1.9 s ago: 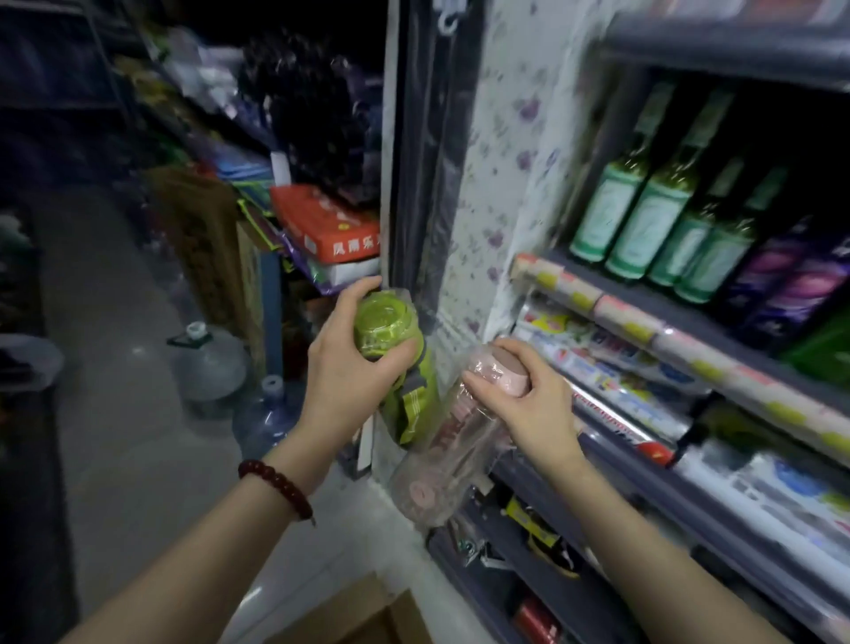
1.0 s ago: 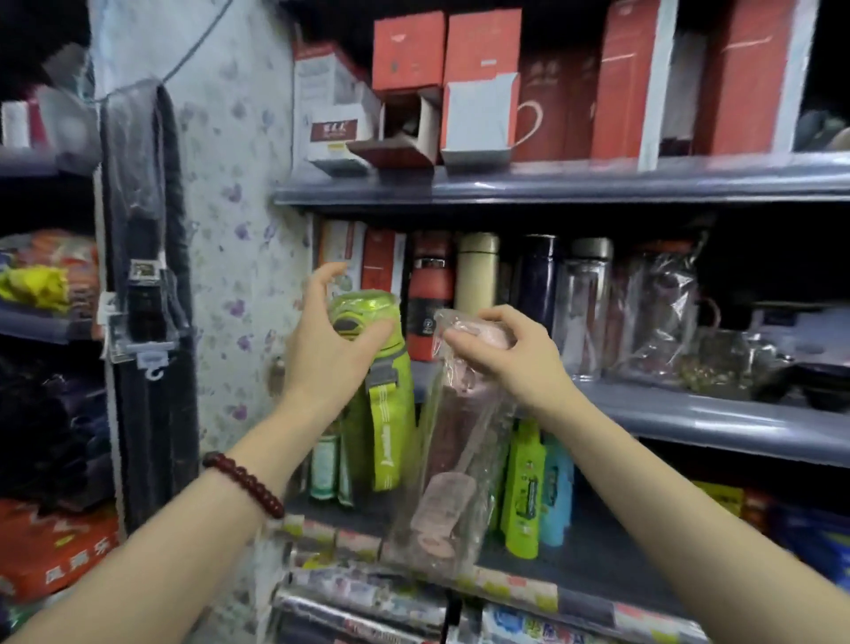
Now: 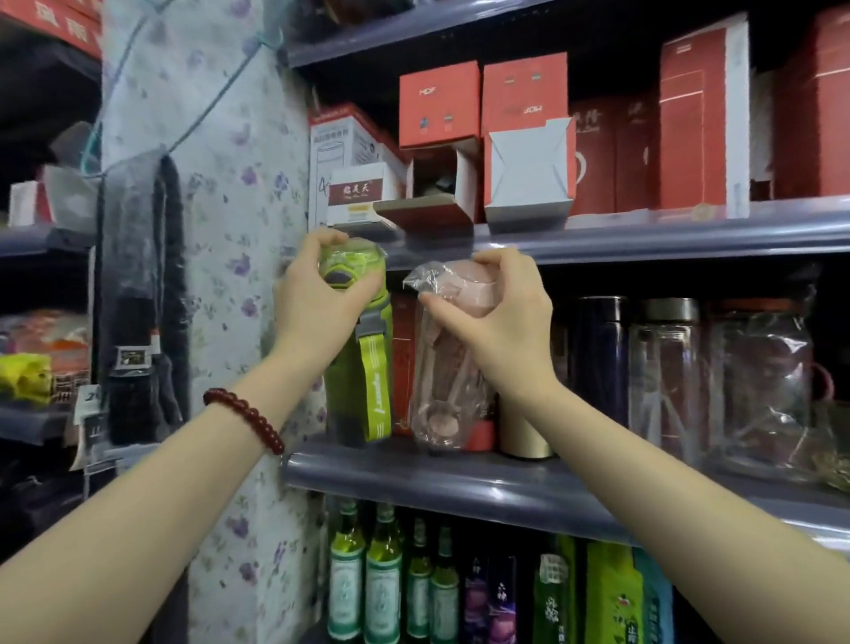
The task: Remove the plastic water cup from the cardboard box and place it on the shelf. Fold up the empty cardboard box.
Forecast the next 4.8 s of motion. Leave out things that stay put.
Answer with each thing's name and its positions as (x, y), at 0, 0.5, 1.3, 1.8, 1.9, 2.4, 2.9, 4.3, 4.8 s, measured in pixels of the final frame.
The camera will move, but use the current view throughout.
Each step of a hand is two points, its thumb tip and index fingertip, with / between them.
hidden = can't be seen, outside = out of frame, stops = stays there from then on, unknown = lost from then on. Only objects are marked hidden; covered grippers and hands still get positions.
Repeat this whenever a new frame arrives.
green plastic water bottle: (357, 348) (338, 351) (347, 367) (352, 367) (353, 366) (357, 367) (357, 367) (363, 414) hidden
pink clear plastic water bottle in wrap: (452, 356) (411, 366) (415, 369) (407, 369) (409, 370) (410, 370) (413, 372) (431, 413) hidden
left hand: (380, 271)/(355, 240) (366, 285)/(335, 249) (362, 287)/(342, 286) (373, 321)/(358, 302) (377, 334)/(354, 305) (382, 338)/(340, 307) (369, 357)/(328, 329) outside/(28, 627) outside
right hand: (426, 297)/(470, 262) (391, 310)/(441, 278) (389, 301)/(443, 278) (384, 350)/(442, 281) (390, 361)/(442, 296) (396, 359)/(441, 307) (416, 363)/(448, 318) outside/(190, 616) outside

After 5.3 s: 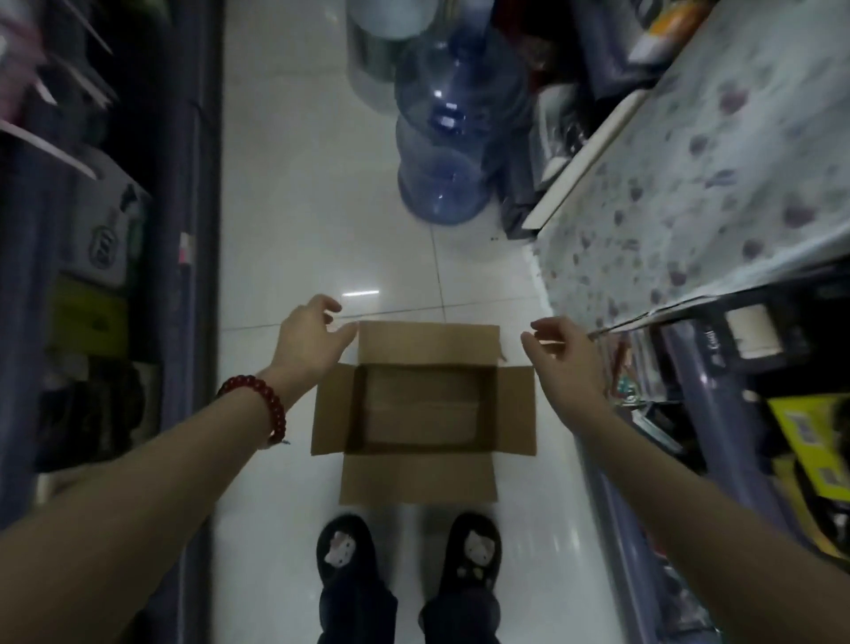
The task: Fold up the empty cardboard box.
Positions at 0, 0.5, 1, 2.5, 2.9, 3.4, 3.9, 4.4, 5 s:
brown cardboard box: (422, 409) (422, 413) (428, 408) (411, 429) (404, 446) (412, 415) (416, 415) (416, 412) (419, 393)
left hand: (355, 321)/(340, 307) (354, 385)/(331, 369) (381, 379)/(373, 370) (385, 414)/(379, 401) (370, 420)/(378, 411) (380, 393)/(378, 386) (400, 488)/(412, 413) (380, 467)/(391, 422) (384, 392)/(355, 350)
right hand: (524, 333)/(530, 327) (500, 385)/(526, 367) (471, 386)/(474, 362) (454, 407)/(460, 372) (438, 452)/(452, 410) (447, 406)/(467, 375) (448, 398)/(469, 371) (453, 395)/(469, 372) (455, 394)/(465, 379)

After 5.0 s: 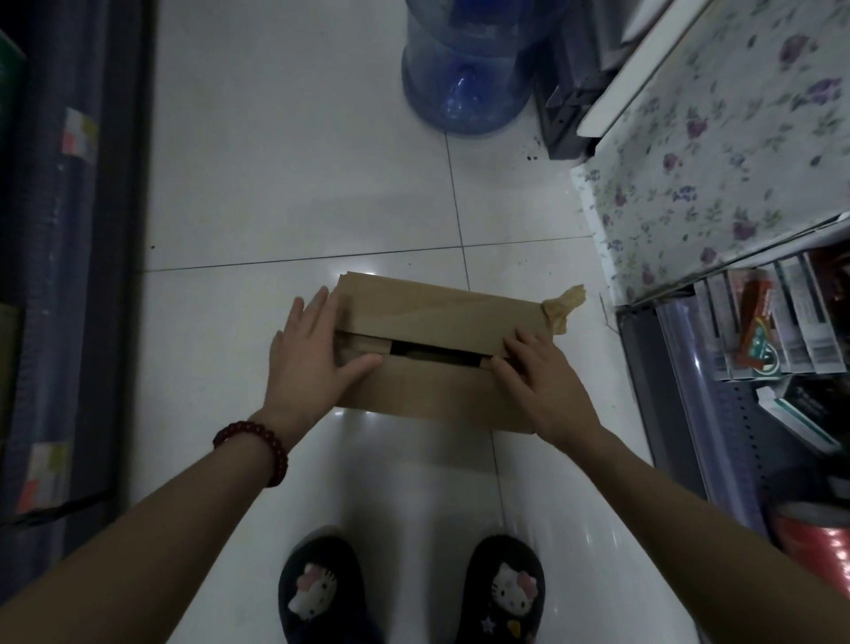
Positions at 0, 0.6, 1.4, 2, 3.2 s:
brown cardboard box: (438, 353) (445, 343) hidden hidden outside
left hand: (380, 353)/(333, 286) (383, 326)/(356, 278) unknown
right hand: (495, 358)/(506, 338) (497, 359)/(515, 322) unknown

